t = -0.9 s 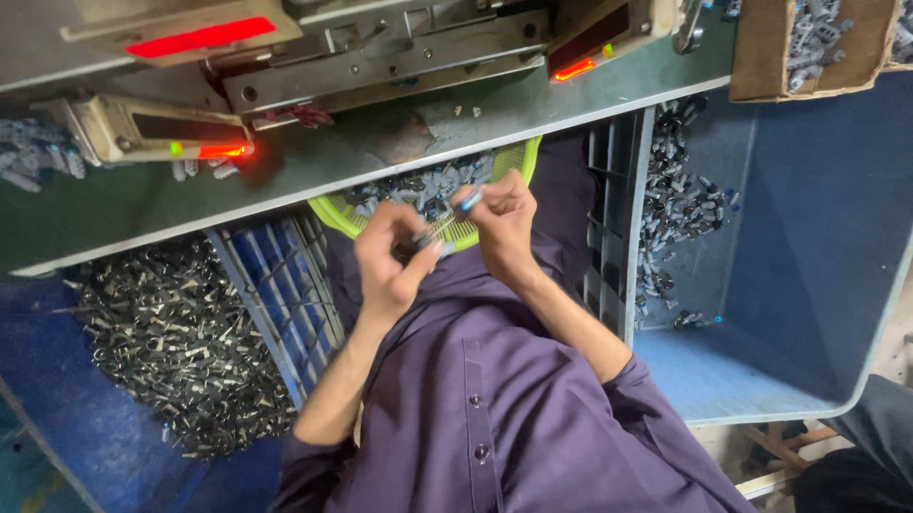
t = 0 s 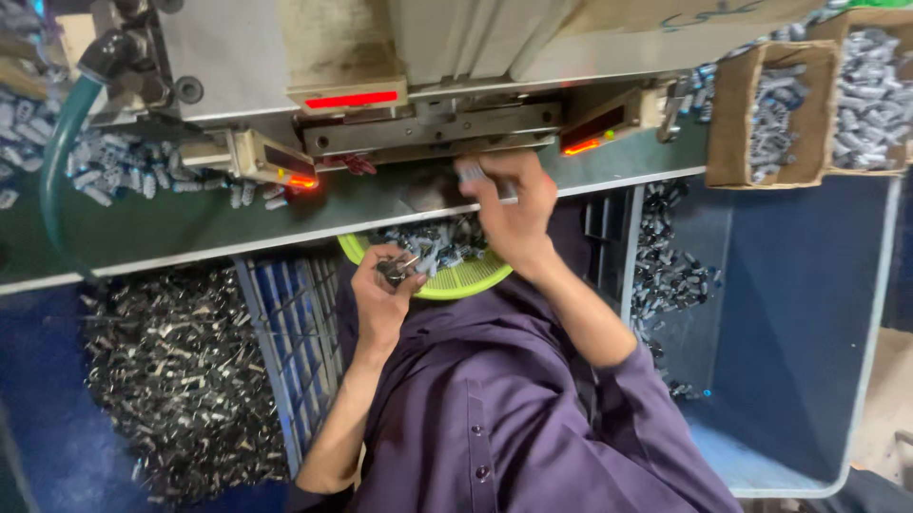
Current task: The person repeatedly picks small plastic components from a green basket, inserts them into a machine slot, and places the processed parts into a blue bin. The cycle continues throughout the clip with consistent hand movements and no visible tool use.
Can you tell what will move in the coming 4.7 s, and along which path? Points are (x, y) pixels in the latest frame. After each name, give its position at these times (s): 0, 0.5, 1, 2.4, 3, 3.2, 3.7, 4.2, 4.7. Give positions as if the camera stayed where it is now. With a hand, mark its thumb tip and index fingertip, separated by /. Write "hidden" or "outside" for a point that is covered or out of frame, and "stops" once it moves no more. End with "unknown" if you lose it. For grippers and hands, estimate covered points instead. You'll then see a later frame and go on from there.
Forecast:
left hand: (426, 274)/(408, 254) (415, 266)/(398, 240) (412, 268)/(387, 253) (398, 299)/(404, 297) (420, 294)/(423, 289) (433, 275)/(437, 265) (447, 285)/(436, 263) (452, 275)/(451, 271) (448, 280)/(452, 276)
right hand: (469, 171)/(480, 157) (446, 171)/(421, 155) (419, 272)/(429, 252) (407, 113)/(394, 63) (485, 275)/(484, 263) (450, 226)/(473, 209) (461, 252)/(457, 248) (469, 259)/(474, 243) (462, 265)/(473, 254)

